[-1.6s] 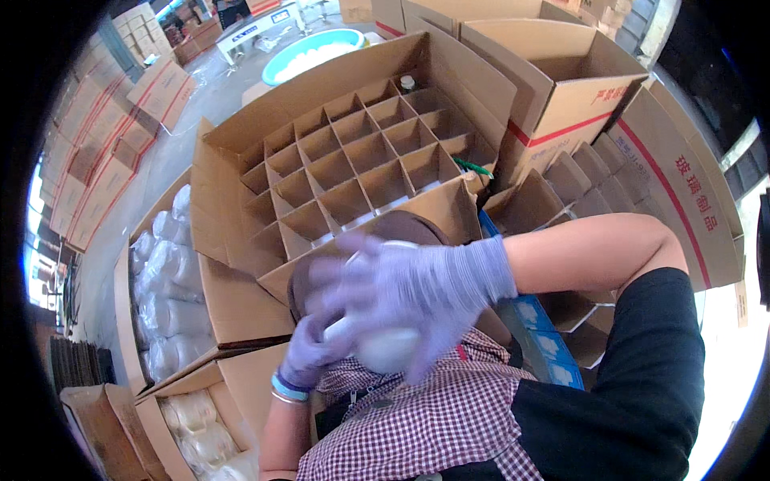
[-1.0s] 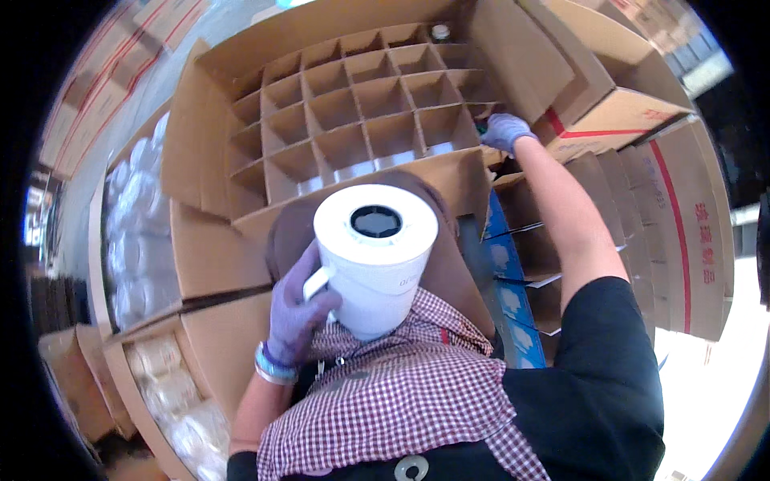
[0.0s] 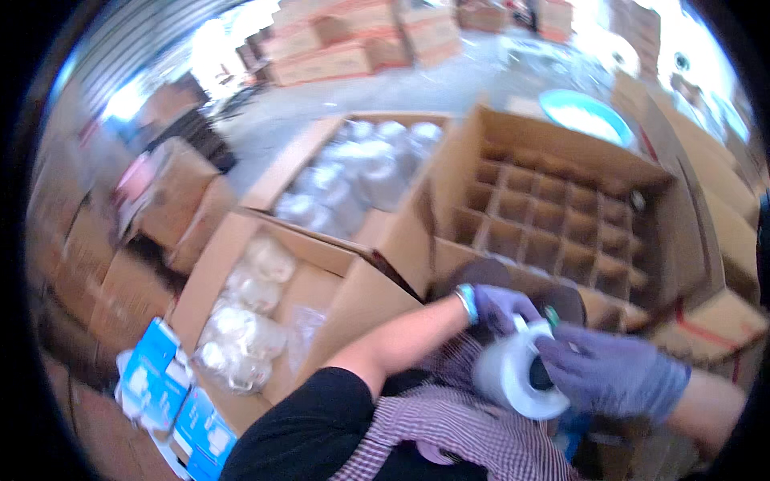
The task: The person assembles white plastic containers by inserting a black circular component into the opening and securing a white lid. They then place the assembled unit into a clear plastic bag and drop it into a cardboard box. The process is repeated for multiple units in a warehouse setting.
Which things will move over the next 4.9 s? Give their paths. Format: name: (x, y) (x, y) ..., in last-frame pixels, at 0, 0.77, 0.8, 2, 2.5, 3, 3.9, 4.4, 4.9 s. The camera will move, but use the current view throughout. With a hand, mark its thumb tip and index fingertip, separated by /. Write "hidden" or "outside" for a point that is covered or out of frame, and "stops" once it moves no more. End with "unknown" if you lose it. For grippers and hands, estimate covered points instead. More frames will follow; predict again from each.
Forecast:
white thermos jug with handle: (517, 373) (509, 314) (509, 314) (509, 314) (509, 314) (511, 310) hidden hidden hidden
green-handled tool: (552, 322) (663, 293) (659, 296) (631, 308) stops
clear plastic bag: (381, 174) (381, 174) (381, 174) (484, 154) (500, 184) (490, 304) outside hidden hidden
left hand: (506, 347)/(536, 338) (438, 274)/(435, 247) (414, 241)/(408, 217) (463, 61)/(481, 68) (460, 210)/(460, 197) (452, 329)/(453, 316) (561, 421)/(580, 416) (473, 281)/(481, 266) (341, 187)/(329, 184)
right hand: (572, 382)/(557, 366) (651, 288)/(658, 285) (648, 295)/(656, 290) (522, 167)/(538, 143) (551, 230)/(558, 212) (510, 384)/(517, 369) unknown

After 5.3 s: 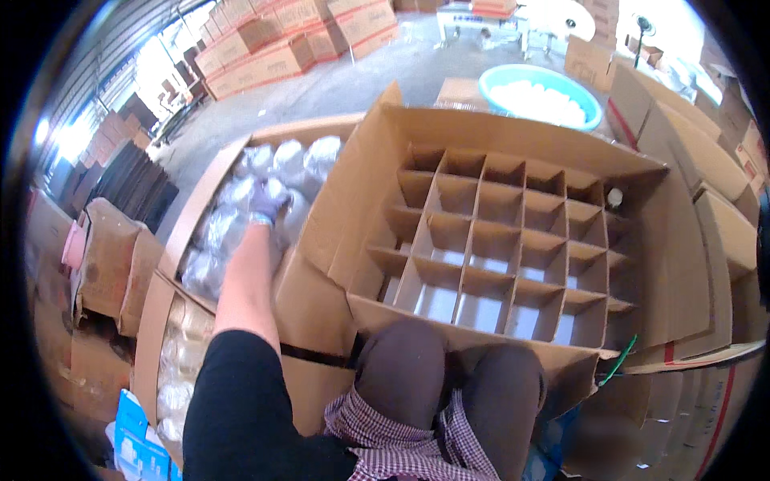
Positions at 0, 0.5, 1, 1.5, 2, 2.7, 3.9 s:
white thermos jug with handle: (289, 214) hidden outside (452, 450) (373, 333) (393, 433) (562, 366)
white cup-shaped cap: (274, 190) (104, 350) outside (519, 450) (584, 284) stops
left hand: (291, 198)/(268, 176) (235, 313)/(134, 197) outside/(395, 423) (323, 307)/(345, 293) (293, 316)/(289, 294) (292, 368)/(308, 352) (545, 220)/(533, 204)
right hand: (617, 467)/(629, 459) (559, 467)/(602, 417) (543, 476)/(563, 444) (515, 446)/(549, 411) (525, 306)/(540, 268) (522, 411)/(476, 374) (583, 427)/(622, 391)

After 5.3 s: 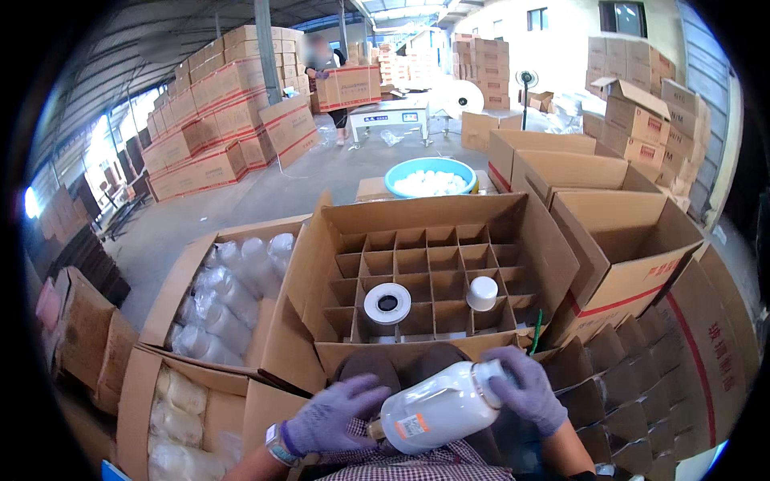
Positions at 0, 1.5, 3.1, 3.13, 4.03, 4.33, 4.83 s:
white thermos jug with handle: (439, 406) (347, 435) (352, 359) (356, 363) (405, 396) stops
white cup-shaped cap: (482, 293) (482, 293) (433, 357) (434, 363) (409, 436) stops
white ring-shaped base lid: (387, 303) (387, 303) (387, 303) (387, 303) (361, 319) (355, 304) (366, 311)
black round plug: (387, 304) (387, 304) (387, 304) (387, 304) (368, 326) (370, 307) (389, 306)
left hand: (379, 437)/(376, 379) (361, 417)/(350, 382) (328, 399)/(312, 376) (340, 408)/(319, 382) (338, 323)/(352, 306) (347, 317)/(361, 295) (382, 341)/(374, 307)
right hand: (491, 384)/(488, 359) outside/(414, 403) (428, 347)/(418, 354) (432, 339)/(414, 364) (370, 297)/(364, 293) (366, 334)/(355, 283) (379, 338)/(372, 291)

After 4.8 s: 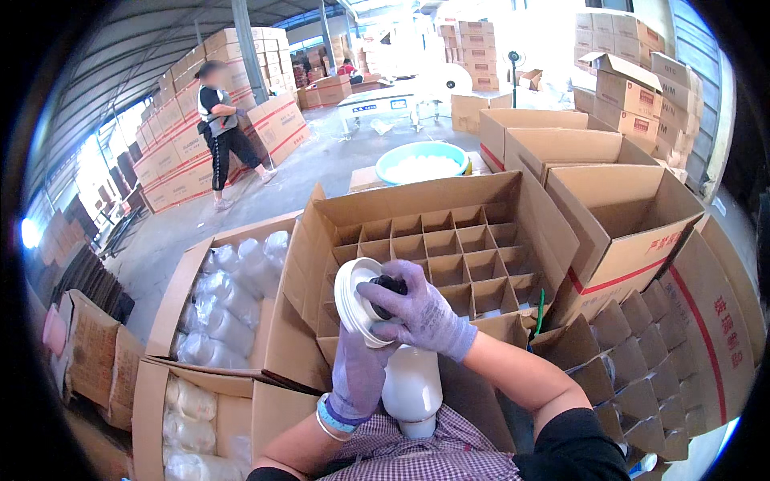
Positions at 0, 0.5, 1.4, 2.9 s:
white ring-shaped base lid: (363, 303) (370, 309) (405, 313) (397, 343)
black round plug: (386, 296) (392, 305) (399, 313) hidden
left hand: (381, 332)/(372, 298) (412, 350)/(388, 311) (424, 366)/(389, 299) (428, 379)/(419, 341)
right hand: (379, 330)/(368, 282) (395, 315)/(395, 277) (399, 310)/(391, 281) (414, 327)/(393, 334)

